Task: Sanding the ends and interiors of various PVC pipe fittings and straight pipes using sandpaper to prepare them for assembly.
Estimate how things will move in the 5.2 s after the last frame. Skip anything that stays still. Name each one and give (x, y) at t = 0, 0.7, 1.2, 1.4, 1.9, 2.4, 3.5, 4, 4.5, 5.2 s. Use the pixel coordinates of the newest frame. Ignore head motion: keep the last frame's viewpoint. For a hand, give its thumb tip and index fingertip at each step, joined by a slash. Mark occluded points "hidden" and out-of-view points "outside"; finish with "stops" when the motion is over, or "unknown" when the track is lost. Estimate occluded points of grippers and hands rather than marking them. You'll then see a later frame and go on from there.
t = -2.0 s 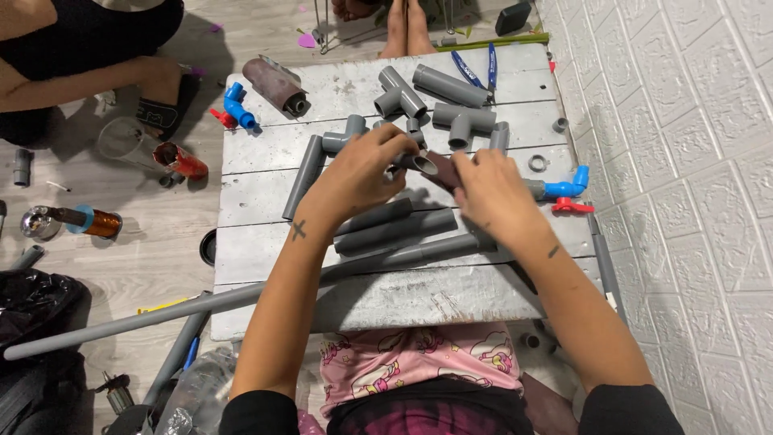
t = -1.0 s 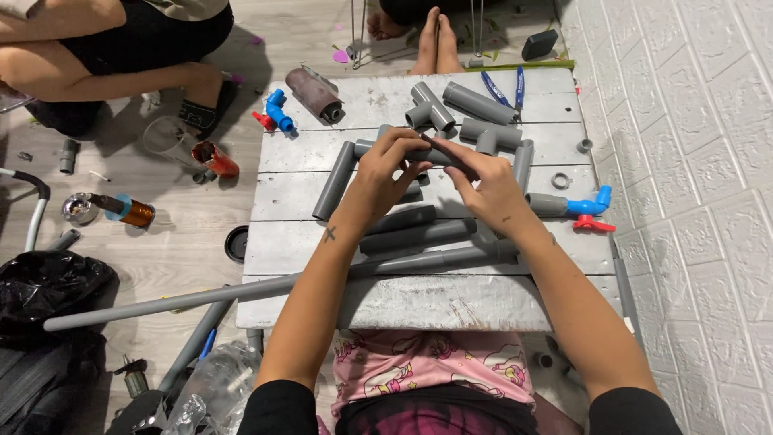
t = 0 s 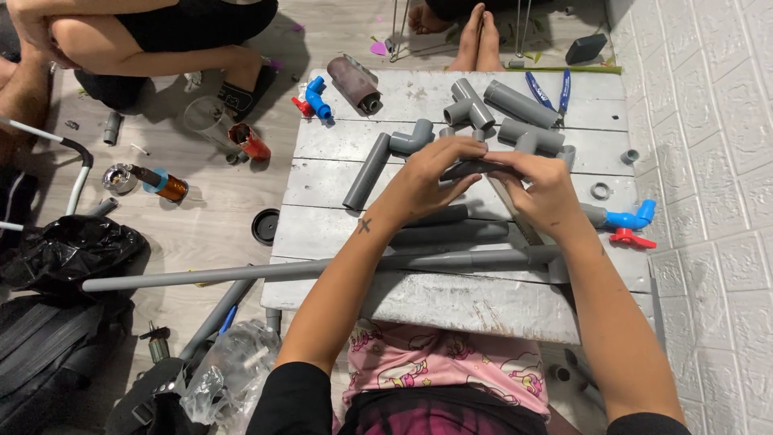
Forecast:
short gray PVC pipe with angled cut end: (465, 169) (477, 178) (491, 177) (511, 165) (499, 159) (483, 160) (466, 179) (467, 172) (476, 187) (473, 162)
folded brown sandpaper piece: (493, 164) (520, 148) (505, 145) (481, 142) (456, 147) (466, 149) (457, 139) (463, 136) (489, 151) (507, 152)
left hand: (479, 172)/(487, 150) (493, 174)/(496, 155) (479, 158)/(492, 142) (464, 148)/(465, 132) (461, 138)/(471, 118) (463, 152)/(477, 121) (459, 148)/(471, 123) (464, 160)/(463, 121) (484, 172)/(488, 129) (484, 160)/(456, 184)
right hand: (495, 168)/(485, 155) (492, 162)/(474, 170) (496, 163)/(481, 171) (504, 165)/(496, 169) (492, 166)/(504, 141) (477, 169)/(486, 136) (459, 182)/(470, 146) (455, 191)/(479, 166) (495, 160)/(487, 159) (518, 138)/(498, 154)

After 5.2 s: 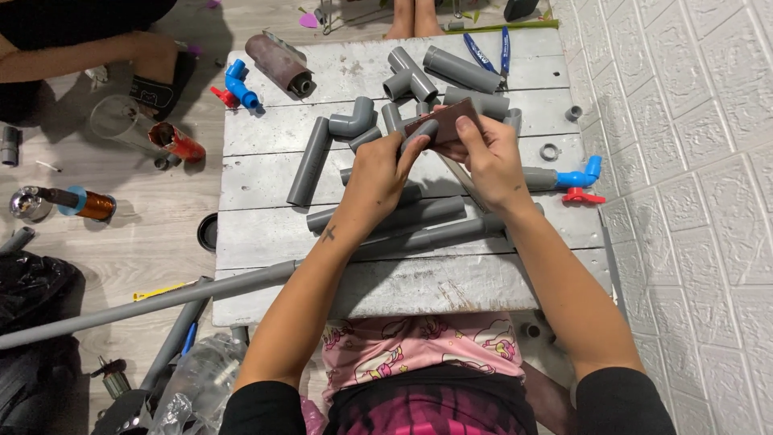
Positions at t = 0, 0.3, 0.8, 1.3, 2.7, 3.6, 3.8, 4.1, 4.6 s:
short gray PVC pipe with angled cut end: (417, 139) (416, 140) (415, 137) (411, 132) (409, 131) (404, 159) (417, 147) (417, 157) (403, 166)
folded brown sandpaper piece: (447, 126) (447, 129) (460, 121) (444, 104) (444, 116) (413, 127) (446, 99) (463, 92) (423, 126)
left hand: (427, 136)/(404, 164) (425, 143)/(394, 164) (425, 145)/(390, 164) (422, 142)/(386, 161) (417, 137)/(383, 147) (412, 168)/(425, 158) (413, 176)/(418, 171) (419, 185)/(418, 185) (414, 185)/(417, 178)
right hand: (456, 110)/(438, 129) (459, 112)/(439, 135) (469, 101)/(449, 132) (453, 134)/(432, 113) (466, 137)/(450, 125) (431, 152)/(411, 141) (451, 135)/(434, 123) (469, 122)/(452, 115) (431, 155)/(415, 150)

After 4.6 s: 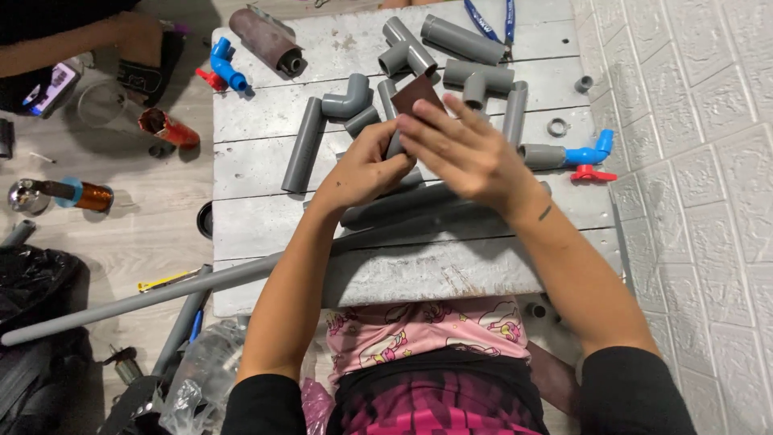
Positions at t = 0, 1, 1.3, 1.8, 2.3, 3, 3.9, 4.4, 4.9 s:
short gray PVC pipe with angled cut end: (396, 145) (422, 112) (424, 106) (412, 121) (408, 136) (409, 140) (214, 331) (220, 318) (231, 321)
folded brown sandpaper piece: (417, 100) (429, 83) (430, 77) (415, 69) (411, 81) (420, 83) (658, 219) (645, 230) (640, 224)
left hand: (409, 166)/(411, 158) (417, 134)/(415, 75) (419, 130)/(414, 73) (403, 132)/(417, 100) (396, 142)/(417, 126) (398, 149)/(433, 121) (203, 354)/(221, 313) (206, 340)/(225, 299) (217, 342)/(240, 308)
right hand: (427, 131)/(408, 127) (431, 142)/(433, 77) (435, 143)/(431, 70) (430, 120)/(420, 80) (429, 125)/(412, 93) (438, 120)/(419, 98) (647, 249)/(642, 209) (643, 259)/(628, 221) (641, 248)/(649, 218)

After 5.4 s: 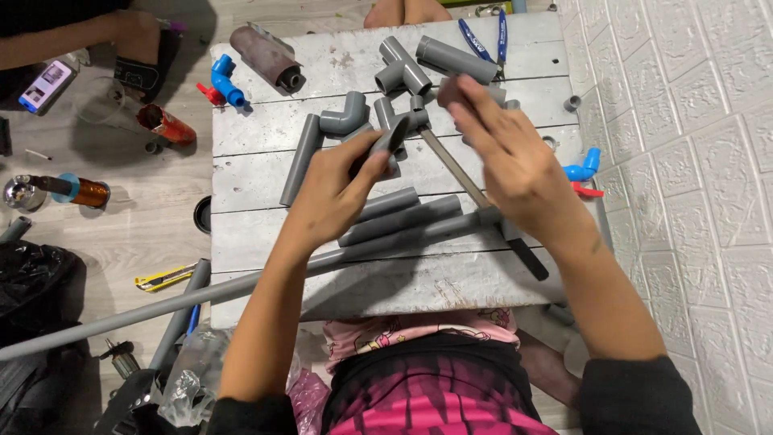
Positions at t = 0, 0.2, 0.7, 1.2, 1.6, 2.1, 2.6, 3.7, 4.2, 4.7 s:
short gray PVC pipe with angled cut end: (390, 139) (401, 123) (403, 150) (411, 152) (413, 155) (406, 122) (411, 125) (406, 116) (405, 118) (397, 118)
folded brown sandpaper piece: (451, 93) (420, 91) (425, 118) (429, 110) (418, 112) (446, 125) (450, 127) (447, 124) (438, 132) (436, 134)
left hand: (384, 155)/(394, 154) (401, 134)/(419, 124) (401, 156)/(427, 141) (401, 165)/(427, 139) (408, 174)/(429, 155) (401, 147)/(412, 95) (406, 151)/(415, 94) (402, 144)/(407, 91) (400, 146)/(405, 91) (399, 141)/(398, 88)
right hand: (488, 140)/(461, 100) (443, 128)/(420, 104) (439, 145)/(412, 133) (440, 147)/(410, 135) (457, 142)/(422, 128) (458, 141)/(450, 104) (454, 145)/(445, 103) (450, 144)/(442, 100) (445, 149)/(435, 105) (443, 150)/(435, 103)

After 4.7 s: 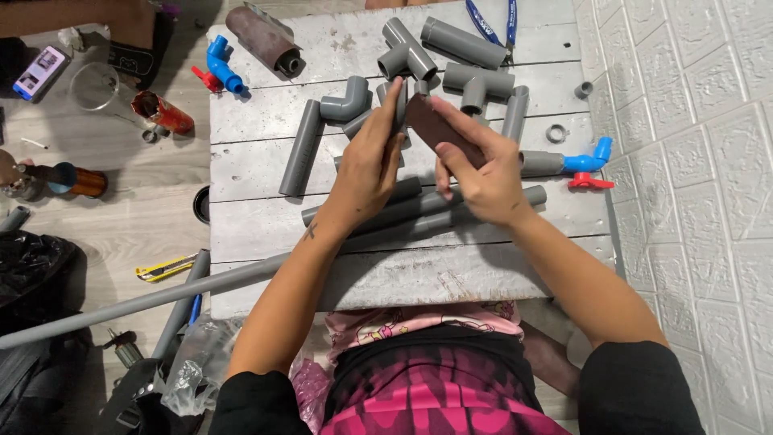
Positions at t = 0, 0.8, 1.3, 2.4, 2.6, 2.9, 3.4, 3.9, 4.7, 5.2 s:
short gray PVC pipe with angled cut end: (397, 112) (423, 124) (422, 130) (396, 141) (400, 141) (396, 145) (406, 141) (398, 155) (398, 158) (412, 141)
folded brown sandpaper piece: (438, 129) (413, 137) (409, 149) (436, 106) (441, 87) (421, 108) (469, 60) (411, 127) (414, 127) (473, 62)
left hand: (400, 137)/(398, 81) (398, 152)/(427, 142) (396, 157)/(426, 135) (379, 150)/(419, 111) (379, 150)/(420, 109) (379, 146)/(423, 108) (388, 147)/(425, 115) (397, 159)/(426, 131) (408, 166)/(427, 123) (404, 155)/(423, 111)
right hand: (446, 147)/(438, 97) (440, 148)/(404, 139) (435, 148)/(406, 140) (448, 129)/(429, 116) (446, 119)/(426, 111) (441, 123)/(420, 113) (484, 93)/(460, 73) (447, 128)/(417, 119) (447, 136)/(422, 129) (481, 98)/(454, 81)

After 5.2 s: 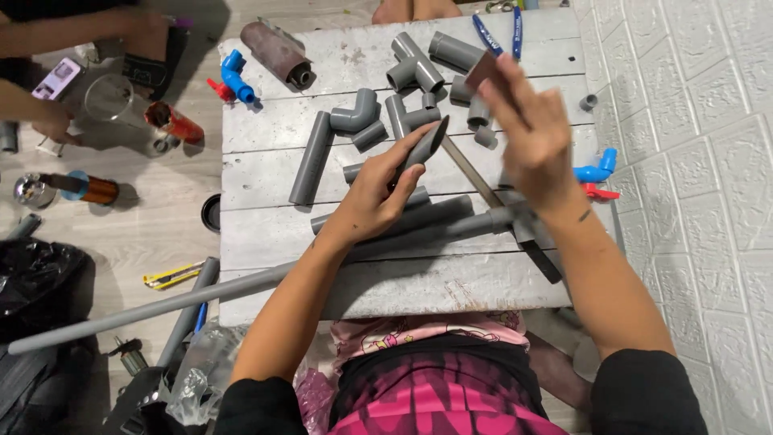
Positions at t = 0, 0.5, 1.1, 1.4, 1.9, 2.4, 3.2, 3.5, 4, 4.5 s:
short gray PVC pipe with angled cut end: (423, 147) (414, 140) (411, 144) (419, 147) (417, 138) (410, 137) (406, 137) (413, 139) (424, 160) (414, 173)
folded brown sandpaper piece: (484, 73) (456, 105) (449, 131) (451, 130) (468, 111) (452, 142) (446, 140) (450, 108) (447, 109) (422, 141)
left hand: (414, 161)/(434, 119) (403, 156)/(430, 117) (407, 156)/(428, 115) (418, 155)/(431, 106) (414, 152)/(424, 105) (417, 154)/(410, 93) (412, 154)/(406, 90) (411, 159)/(415, 109) (415, 175)/(441, 137) (425, 178)/(446, 141)
right hand: (491, 108)/(465, 91) (482, 128)/(452, 114) (462, 142)/(436, 136) (471, 143)/(444, 134) (479, 135)/(470, 108) (461, 157)/(458, 114) (460, 159)/(449, 119) (472, 150)/(456, 120) (475, 139)/(448, 126) (470, 146)/(437, 138)

